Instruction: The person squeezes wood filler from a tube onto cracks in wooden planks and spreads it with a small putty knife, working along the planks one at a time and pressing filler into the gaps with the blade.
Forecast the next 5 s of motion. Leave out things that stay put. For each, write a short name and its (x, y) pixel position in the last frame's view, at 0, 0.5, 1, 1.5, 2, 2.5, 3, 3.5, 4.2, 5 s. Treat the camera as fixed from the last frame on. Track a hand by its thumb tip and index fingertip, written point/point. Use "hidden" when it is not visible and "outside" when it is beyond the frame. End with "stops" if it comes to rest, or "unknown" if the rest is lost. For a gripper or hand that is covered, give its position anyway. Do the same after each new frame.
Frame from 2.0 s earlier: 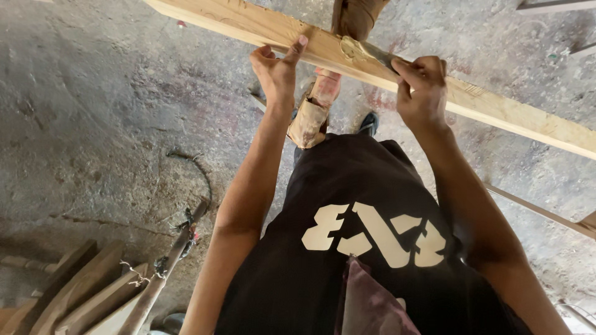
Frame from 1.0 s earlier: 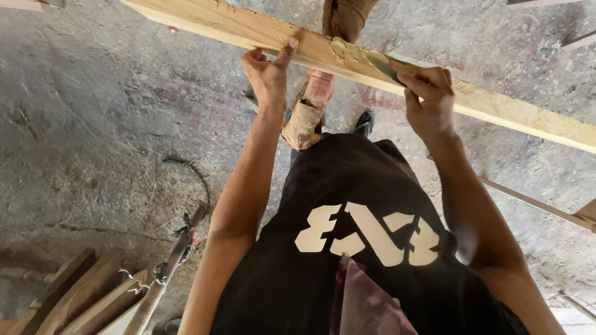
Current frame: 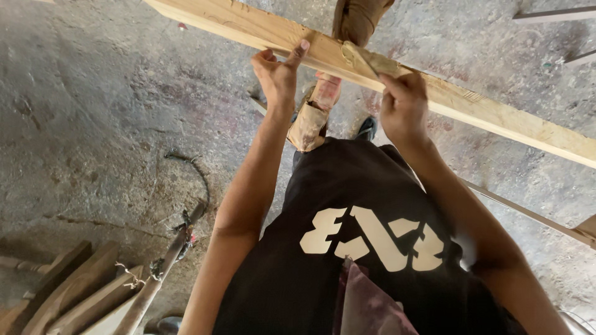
small putty knife: (371, 69) (372, 60) (366, 64) (359, 66) (367, 60) (393, 53) (343, 17) (365, 34) (384, 55) (376, 50)
long cracked wooden plank: (396, 79) (399, 79) (402, 80) (402, 84) (400, 86) (406, 81) (409, 82) (409, 82) (411, 88) (410, 92)
left hand: (306, 39)/(269, 49) (311, 39)/(273, 49) (312, 42)/(275, 50) (312, 44)/(274, 53) (309, 43)/(272, 52) (306, 38)/(267, 50) (301, 82)/(277, 96) (351, 124)/(332, 130) (400, 81)/(375, 87) (396, 84)/(377, 89)
right hand: (387, 89)/(379, 74) (388, 80)/(378, 66) (377, 79)/(367, 65) (381, 86)/(370, 71) (383, 80)/(372, 65) (419, 55)/(405, 49) outside/(344, 10) (389, 11)/(378, 26) (396, 57)/(383, 52) (384, 51)/(376, 48)

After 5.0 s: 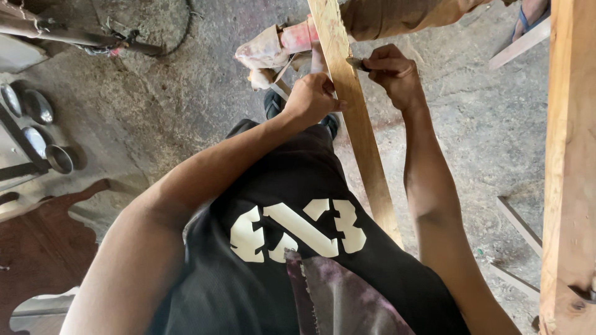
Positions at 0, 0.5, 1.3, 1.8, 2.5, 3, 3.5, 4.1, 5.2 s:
small putty knife: (359, 64) (390, 78) (376, 61) (373, 56) (364, 76) (364, 4) (363, 29) (359, 11) (312, 168)
long cracked wooden plank: (362, 140) (363, 140) (367, 137) (367, 137) (366, 131) (363, 124) (362, 116) (359, 109) (278, 65)
left hand: (346, 106)/(332, 95) (346, 105)/(332, 93) (351, 100)/(338, 87) (350, 101)/(337, 89) (352, 101)/(338, 87) (354, 99)/(338, 87) (355, 100)/(342, 86) (354, 99)/(343, 86) outside
right hand: (365, 74)/(360, 61) (407, 91)/(396, 76) (386, 78)/(380, 63) (383, 68)/(376, 52) (385, 87)/(372, 75) (396, 12)/(381, 7) (394, 23)/(372, 31) outside/(362, 5) (305, 186)/(310, 176)

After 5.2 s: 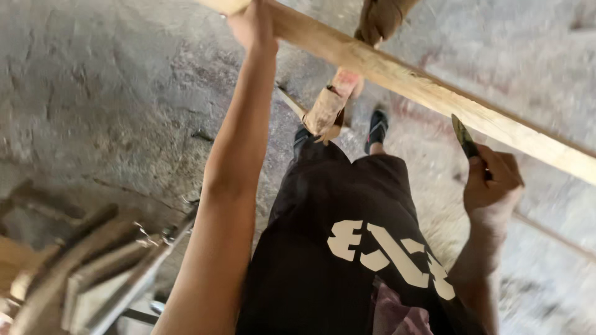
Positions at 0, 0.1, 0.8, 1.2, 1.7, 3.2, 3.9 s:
small putty knife: (467, 142) (456, 163) (428, 186) (367, 127) (334, 127) (320, 124) (291, 112)
long cracked wooden plank: (419, 90) (414, 101) (279, 73) stops
left hand: outside (249, 6)/(249, 3) (263, 99)/(265, 92) (275, 121)/(272, 112) (262, 132)/(259, 119) (247, 110)/(251, 98) (241, 107)/(245, 95)
right hand: (476, 160)/(474, 148) (464, 179)/(464, 169) (428, 204)/(431, 193) (380, 146)/(376, 137) (339, 150)/(337, 129) (312, 146)/(319, 132) (297, 139)/(297, 130)

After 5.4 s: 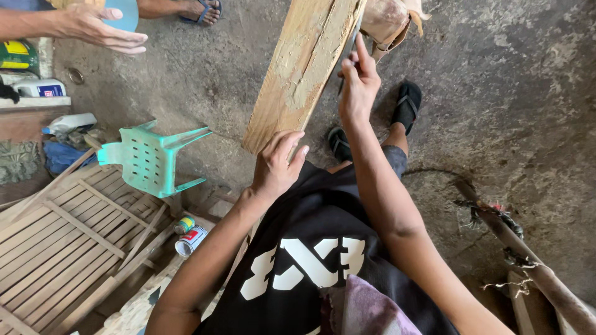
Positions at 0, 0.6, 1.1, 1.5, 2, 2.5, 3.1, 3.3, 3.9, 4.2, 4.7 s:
small putty knife: (350, 48) (346, 46) (356, 32) (381, 50) (380, 7) (376, 11) outside outside outside outside outside
left hand: (304, 147)/(300, 132) (309, 148)/(305, 132) (315, 141)/(311, 125) (325, 135)/(320, 119) (329, 133)/(323, 118) (329, 123)/(320, 108) (353, 91)/(342, 74) (363, 79)/(351, 63) (333, 54)/(321, 37) (330, 19)/(316, 1) outside
right hand: (344, 66)/(359, 40) (339, 71)/(353, 46) (347, 61)/(358, 36) (398, 77)/(391, 50) (415, 22)/(393, 2) (419, 16)/outside outside outside outside outside outside

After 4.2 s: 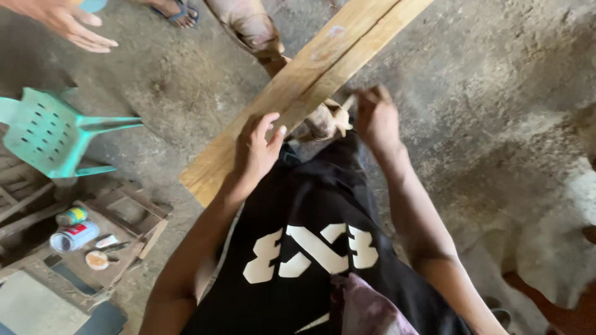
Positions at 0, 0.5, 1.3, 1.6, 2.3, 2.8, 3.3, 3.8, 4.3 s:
small putty knife: (352, 91) outside outside outside outside outside outside (347, 34) outside
left hand: (282, 128)/(276, 115) (310, 112)/(301, 99) (320, 112)/(309, 107) (369, 81)/(355, 84) (447, 62)/(431, 68) (466, 49)/(448, 59) (461, 52)/(456, 56) (423, 98)/(424, 104) (390, 11)/(364, 40)
right hand: (364, 102)/(355, 94) outside outside outside outside outside outside (361, 9)/(353, 15) outside

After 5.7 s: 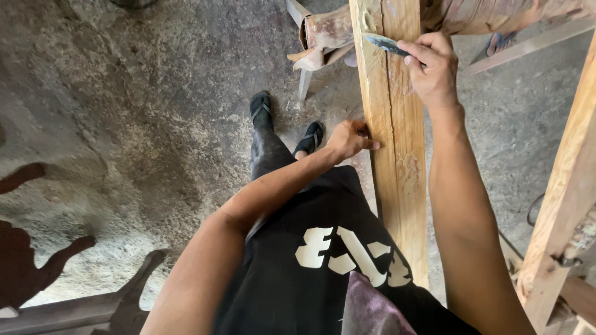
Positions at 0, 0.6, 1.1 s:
small putty knife: (389, 46) outside (380, 1)
right hand: (407, 57)/(402, 45) outside (393, 25)/(388, 7)

